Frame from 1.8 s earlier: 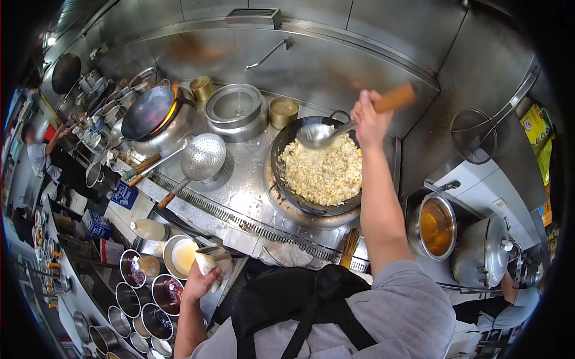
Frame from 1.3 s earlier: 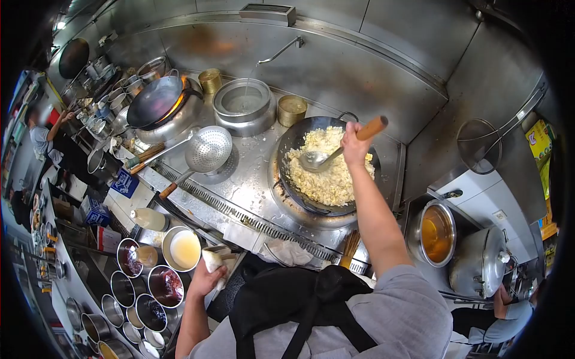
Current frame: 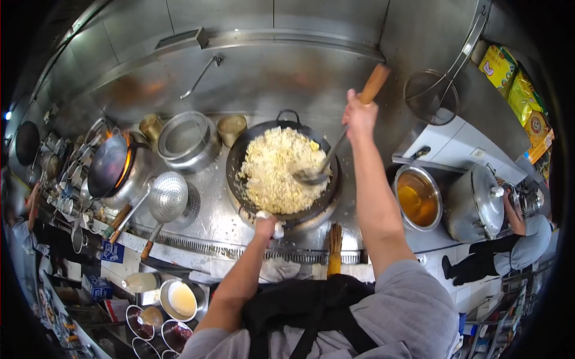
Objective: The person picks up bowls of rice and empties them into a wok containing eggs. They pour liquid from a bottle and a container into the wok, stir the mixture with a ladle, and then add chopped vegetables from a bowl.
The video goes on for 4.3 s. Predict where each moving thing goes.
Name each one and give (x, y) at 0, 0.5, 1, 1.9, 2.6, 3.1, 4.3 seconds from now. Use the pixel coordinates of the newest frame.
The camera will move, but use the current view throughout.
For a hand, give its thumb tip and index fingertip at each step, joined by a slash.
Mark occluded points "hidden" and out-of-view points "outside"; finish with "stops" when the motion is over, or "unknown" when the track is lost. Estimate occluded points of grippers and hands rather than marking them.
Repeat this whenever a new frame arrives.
steel ladle with wooden handle: (338, 144) (331, 125) (305, 144) (299, 124) (292, 164) (327, 159) (293, 160)
black wok of egg fried rice: (282, 170) (282, 168) (279, 169) (279, 170) (277, 180) (269, 209) (281, 172)
folded white cloth: (271, 223) (271, 223) (271, 223) (269, 224) (274, 232) (266, 264) (241, 274)
left hand: (276, 216)/(277, 218) (274, 216)/(274, 217) (273, 216)/(274, 218) (275, 216)/(276, 217) (277, 228)/(278, 226) (269, 249)/(268, 246) (240, 264)/(244, 261)
right hand: (351, 93)/(354, 103) (352, 84)/(350, 97) (316, 106)/(319, 115) (290, 78)/(298, 91) (308, 84)/(312, 92) (333, 61)/(344, 85) (309, 101)/(312, 107)

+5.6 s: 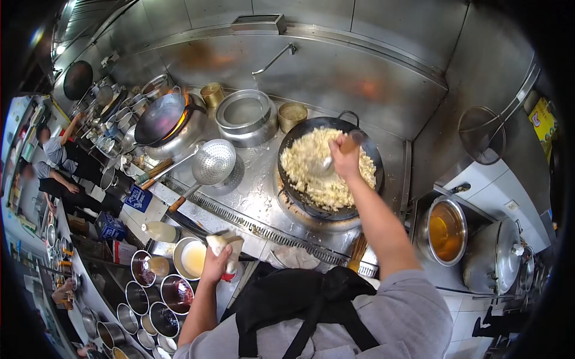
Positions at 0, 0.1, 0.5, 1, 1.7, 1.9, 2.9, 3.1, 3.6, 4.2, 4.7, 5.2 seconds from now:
steel ladle with wooden handle: (331, 159) (340, 152) (347, 164) (370, 168) (391, 176) (411, 164) (359, 166) (385, 145) (365, 149) (353, 160) (384, 139) (352, 144)
black wok of egg fried rice: (330, 168) (330, 168) (330, 168) (330, 168) (330, 168) (330, 168) (327, 167) (322, 187) (322, 193) (320, 189) (328, 169) (332, 167)
folded white cloth: (226, 249) (229, 249) (208, 238) (336, 246) (289, 219) (274, 217) (311, 213) (300, 237) (290, 245) (297, 248) (299, 223) (233, 257)
left hand: (229, 245)/(228, 243) (235, 246)/(234, 243) (218, 260)/(209, 221) (306, 256)/(340, 236) (282, 237)/(283, 212) (285, 215)/(283, 212) (314, 207)/(315, 205) (308, 224)/(311, 221) (299, 241)/(300, 234) (300, 241)/(301, 235) (298, 212)/(304, 214) (222, 247)/(233, 245)
right hand: (329, 136)/(336, 142) (338, 117)/(345, 125) (344, 133)/(352, 141) (376, 133)/(381, 142) (416, 137)/(415, 144) (438, 123)/(436, 131) (379, 121)/(380, 132) (415, 68)/(419, 82) (386, 85)/(389, 97) (376, 106)/(379, 115) (417, 47)/(421, 63) (357, 100)/(362, 107)

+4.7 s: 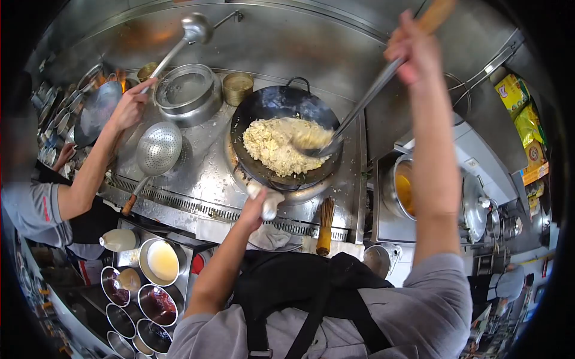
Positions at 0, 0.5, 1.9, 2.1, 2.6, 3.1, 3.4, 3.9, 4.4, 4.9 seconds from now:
steel ladle with wooden handle: (364, 101) (317, 108) (359, 108) (318, 133) (334, 125) (351, 109) (374, 92) (330, 105) (350, 97) (356, 100)
folded white cloth: (266, 199) (203, 252) (202, 249) (207, 244) (211, 248) (208, 244) (216, 241) (224, 245) (222, 248) (224, 237)
left hand: (263, 187)/(269, 189) (189, 244)/(200, 238) (196, 245)/(195, 238) (204, 240)/(202, 234) (208, 244)/(205, 238) (207, 240)/(203, 231) (222, 237)/(217, 228) (230, 242)/(222, 232) (231, 245)/(224, 234) (231, 234)/(226, 226)
right hand: (405, 13)/(407, 28) (322, 62)/(326, 70) (357, 60)/(362, 77) (317, 91)/(323, 101) (349, 92)/(351, 100) (375, 70)/(380, 79) (396, 61)/(399, 72) (343, 73)/(349, 81) (350, 40)/(356, 44) (357, 48)/(363, 59)

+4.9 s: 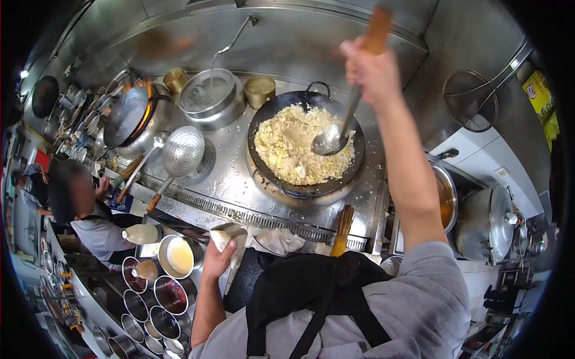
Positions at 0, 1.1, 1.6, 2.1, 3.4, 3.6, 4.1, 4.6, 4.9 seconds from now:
steel ladle with wooden handle: (350, 109) (331, 147) (338, 127) (330, 119) (328, 122) (301, 139) (305, 129) (318, 111) (312, 120)
left hand: (234, 239)/(232, 230) (238, 239)/(236, 232) (237, 241)/(234, 232) (240, 236)/(238, 228) (247, 245)/(240, 233) (243, 245)/(237, 236) stops
right hand: (347, 49)/(356, 60) (338, 102)/(345, 109) (356, 75)/(360, 83) (336, 76)/(342, 82) (330, 50)/(337, 59) (314, 83)/(320, 91) (300, 66)/(309, 73) (323, 40)/(332, 56) (315, 53)/(322, 62)

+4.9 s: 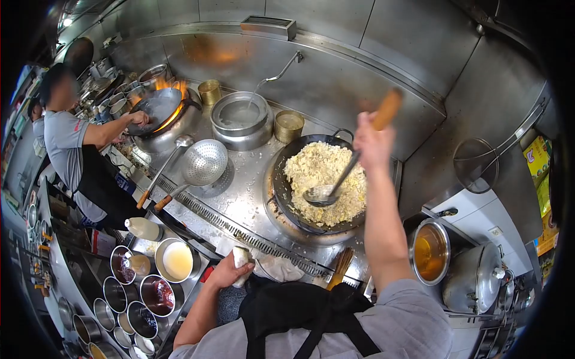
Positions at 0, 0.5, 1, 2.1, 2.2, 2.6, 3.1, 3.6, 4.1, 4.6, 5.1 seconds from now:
steel ladle with wooden handle: (350, 165) (358, 150) (329, 147) (365, 149) (338, 163) (331, 164) (346, 158) (355, 152) (340, 160) (381, 167) (402, 165)
folded white cloth: (242, 262) (238, 262) (241, 262) (236, 262) (236, 262) (232, 262) (237, 259) (235, 256) (244, 255) (270, 235) (302, 229)
left hand: (250, 263)/(245, 251) (247, 264)/(243, 253) (248, 264)/(244, 255) (246, 263)/(242, 253) (245, 265)/(241, 255) (241, 262)/(237, 255) (247, 260)/(243, 248) (245, 257)/(241, 248) (255, 256)/(251, 245) (276, 230)/(277, 231) (309, 223)/(309, 225)
right hand: (366, 111)/(369, 120) (373, 100)/(377, 111) (356, 106)/(358, 116) (391, 101)/(392, 110) (362, 118)/(365, 125) (348, 119)/(352, 128) (357, 107)/(362, 117) (378, 120)/(380, 128) (360, 120)/(364, 130) (411, 112)/(414, 122) (432, 128)/(431, 139)

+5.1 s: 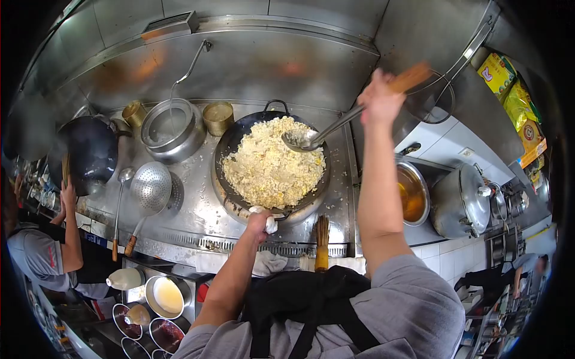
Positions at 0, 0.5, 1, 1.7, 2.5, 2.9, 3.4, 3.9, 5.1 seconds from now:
steel ladle with wooden handle: (343, 120) (322, 126) (295, 135) (302, 147) (321, 130) (317, 128) (309, 136) (361, 87) (304, 140)
black wok of egg fried rice: (271, 162) (272, 160) (269, 163) (272, 165) (268, 167) (262, 185) (253, 200) (256, 166) (265, 164)
folded white cloth: (265, 218) (263, 217) (263, 218) (263, 217) (260, 217) (260, 234) (254, 260) (252, 221) (205, 264)
left hand: (270, 210)/(271, 211) (267, 210)/(269, 212) (266, 210)/(268, 210) (267, 207)/(268, 207) (264, 208)/(264, 207) (264, 225)/(265, 221) (258, 247)/(259, 241) (253, 210)/(257, 211) (206, 255)/(207, 253)
right hand: (365, 71)/(367, 83) (335, 74)/(341, 81) (285, 82)/(298, 94) (302, 86)/(311, 95) (330, 64)/(340, 76) (333, 46)/(340, 58) (319, 58)/(328, 68) outside (313, 89)/(317, 98)

